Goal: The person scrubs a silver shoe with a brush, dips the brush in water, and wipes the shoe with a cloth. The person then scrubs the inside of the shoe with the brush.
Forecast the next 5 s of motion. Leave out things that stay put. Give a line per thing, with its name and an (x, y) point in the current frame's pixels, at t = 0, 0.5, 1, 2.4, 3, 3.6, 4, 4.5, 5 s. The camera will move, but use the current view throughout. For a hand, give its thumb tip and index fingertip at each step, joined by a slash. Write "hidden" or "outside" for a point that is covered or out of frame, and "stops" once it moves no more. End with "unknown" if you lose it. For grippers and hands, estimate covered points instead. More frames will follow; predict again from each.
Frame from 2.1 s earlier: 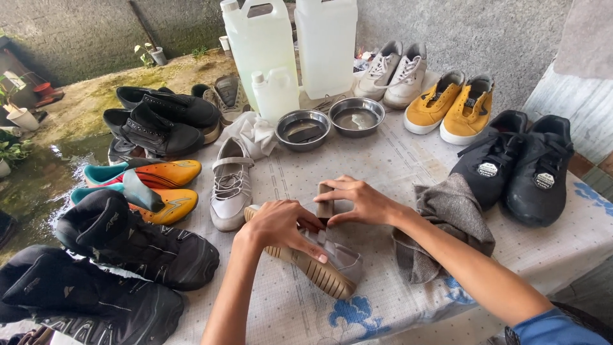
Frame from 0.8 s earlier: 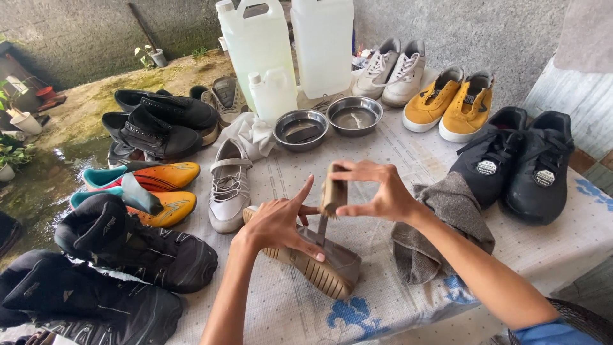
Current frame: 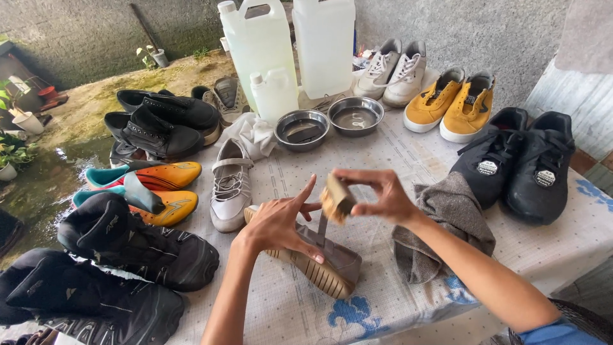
silver shoe with strap: (311, 257) (314, 258) (312, 260) (317, 237) (311, 238) stops
wooden scrub brush: (337, 198) (363, 155) (363, 172) (359, 178) stops
grey cloth: (444, 225) (444, 225) (444, 225) (421, 223) (415, 224) (419, 234) (399, 237) (418, 232) (415, 234)
left hand: (328, 262)/(315, 177) (319, 266)/(317, 181) (326, 225)/(324, 182) (333, 200)/(327, 173) (326, 200)/(315, 170) (328, 211)/(313, 163) (324, 217)/(319, 161) (325, 204)/(312, 159) (326, 198)/(309, 150)
right hand: (350, 215)/(334, 174) (380, 143)/(373, 152) (380, 168)/(371, 165) (346, 214)/(349, 208) (344, 225)/(335, 211) (351, 214)/(340, 208) (331, 214)/(324, 217) (350, 239)/(340, 221) (346, 254)/(336, 231)

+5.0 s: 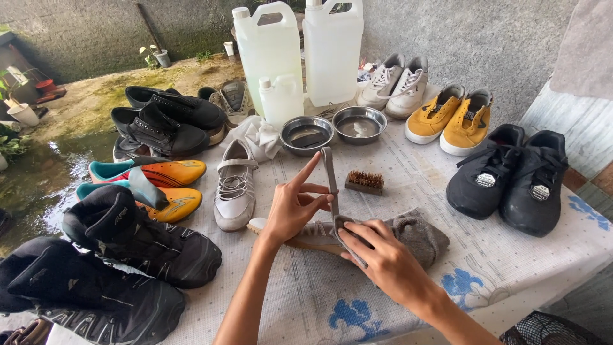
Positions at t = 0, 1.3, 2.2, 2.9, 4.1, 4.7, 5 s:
grey cloth: (418, 238) (415, 237) (373, 205) (361, 194) (395, 221) (395, 221) (362, 193)
left hand: (333, 200)/(319, 152) (325, 186)/(312, 151) (318, 176)/(317, 155) (307, 177)/(329, 159) (302, 189)/(338, 191) (284, 180)/(330, 176) (294, 171)/(323, 160)
right hand: (349, 255)/(341, 233) (342, 231)/(335, 225) (358, 188)/(353, 172) (359, 168)/(356, 148) (339, 167)/(331, 181) (320, 185)/(321, 145) (396, 158)/(376, 132)

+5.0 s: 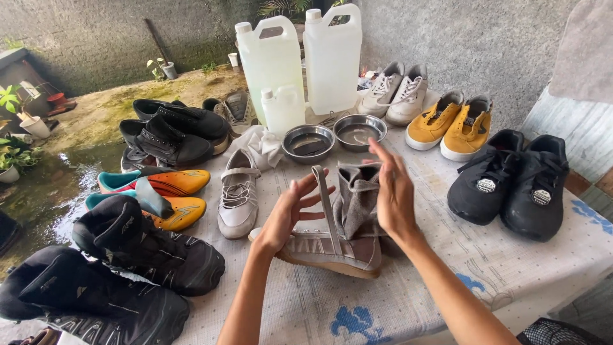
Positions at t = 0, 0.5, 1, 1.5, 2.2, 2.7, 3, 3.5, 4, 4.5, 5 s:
grey cloth: (360, 199) (371, 201) (364, 212) (349, 207) (345, 208) (346, 212) (345, 210) (351, 213) (360, 217) (359, 215) (354, 226)
left hand: (293, 179)/(322, 168) (327, 197)/(324, 167) (324, 198)/(321, 170) (317, 187)/(318, 174) (317, 187)/(303, 166) (328, 200)/(317, 163) (330, 205)/(319, 164) (328, 206)/(320, 164) (329, 216)/(322, 164) (319, 218)/(323, 165) (325, 199)/(320, 160)
right hand: (392, 164)/(372, 140) (387, 183)/(385, 150) (336, 204)/(342, 201) (327, 206)/(333, 190) (326, 191)/(327, 187) (328, 179)/(331, 190) (324, 175)/(331, 186) (327, 187)/(338, 193) (324, 195)/(341, 196) (323, 188)/(344, 191) (333, 241)/(346, 216)

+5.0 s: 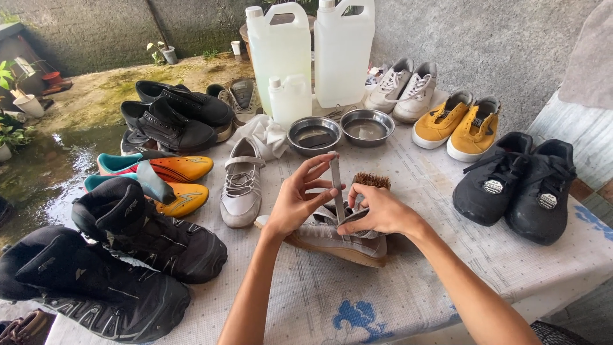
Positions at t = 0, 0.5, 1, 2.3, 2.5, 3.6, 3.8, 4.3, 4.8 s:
silver shoe with strap: (326, 241) (324, 239) (325, 235) (327, 243) (326, 242) (329, 243) (335, 234) (332, 230) (334, 253)
wooden scrub brush: (372, 182) (372, 182) (372, 182) (372, 182) (372, 182) (372, 182) (372, 182) (372, 182) (385, 180)
grey cloth: (360, 221) (362, 218) (369, 210) (370, 202) (370, 201) (480, 203) (475, 223) (480, 219) (480, 219)
left hand: (335, 193)/(331, 152) (323, 171)/(333, 151) (322, 174)/(331, 149) (339, 209)/(321, 143) (340, 204)/(321, 146) (337, 193)/(321, 147) (343, 203)/(332, 152) (354, 265)/(368, 215) (363, 246)/(382, 217)
right hand: (338, 236)/(352, 211) (341, 243)/(348, 227) (331, 201)/(346, 195) (334, 152)/(335, 156) (338, 150)/(342, 161) (532, 95)/(539, 108) (478, 177)/(479, 171) (377, 202)/(378, 160) (376, 199)/(376, 159)

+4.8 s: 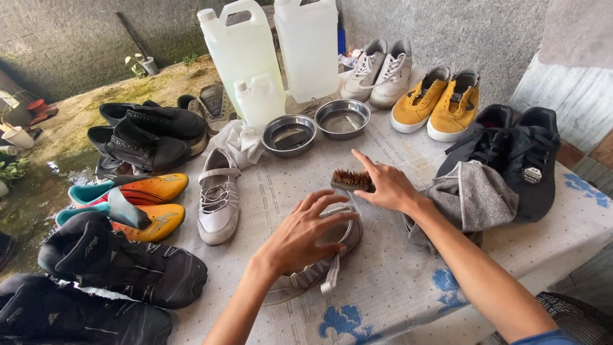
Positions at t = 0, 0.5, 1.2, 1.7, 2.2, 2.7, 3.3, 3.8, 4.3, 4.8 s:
silver shoe with strap: (311, 261) (307, 259) (314, 276) (323, 233) (325, 241) (336, 224) (339, 222) (336, 221) stops
wooden scrub brush: (351, 181) (369, 160) (376, 161) (377, 159) (374, 152) (364, 149) (335, 101) (332, 107) (333, 96) (332, 92)
left hand: (341, 249)/(357, 217) (344, 222)/(335, 197) (300, 235)/(302, 218) (283, 224)/(277, 221) (293, 227)/(296, 210) (309, 193)/(310, 176) (314, 192)/(318, 190) (308, 188)/(318, 193) stops
right hand: (358, 193)/(353, 153) (373, 158)/(389, 133) (382, 145)/(386, 141) (385, 144)/(387, 142) (371, 156)/(387, 140) (370, 161)/(375, 141) (334, 115)/(358, 96) (329, 122)/(357, 108) (329, 109)/(356, 91) (329, 108)/(354, 90)

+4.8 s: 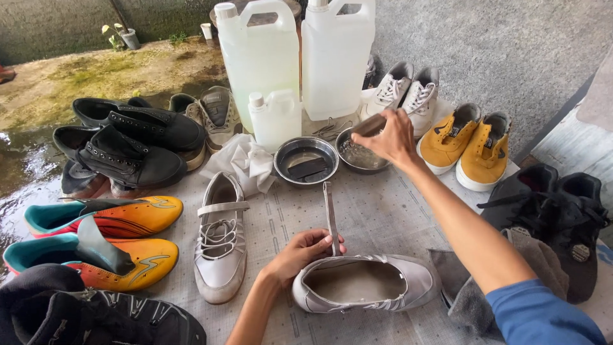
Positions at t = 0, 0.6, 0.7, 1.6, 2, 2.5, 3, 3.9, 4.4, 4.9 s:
wooden scrub brush: (369, 127) (384, 95) (394, 84) (370, 131) (368, 134) (372, 134) (355, 212) (343, 230) (351, 198) (350, 196)
left hand: (333, 239)/(343, 245) (332, 238)/(342, 243) (333, 238)/(344, 244) (336, 238)/(345, 234) (339, 237)/(346, 236) (338, 238)/(346, 237) (340, 236)/(346, 234) (329, 268)/(319, 223) (326, 267)/(320, 229) (331, 267)/(339, 230)
right hand: (353, 136)/(381, 118) (372, 107)/(399, 79) (384, 98)/(413, 73) (357, 144)/(382, 119) (354, 146)/(378, 123) (360, 148)/(381, 121) (361, 247)/(360, 186) (348, 260)/(345, 205) (351, 225)/(359, 180) (351, 221)/(358, 175)

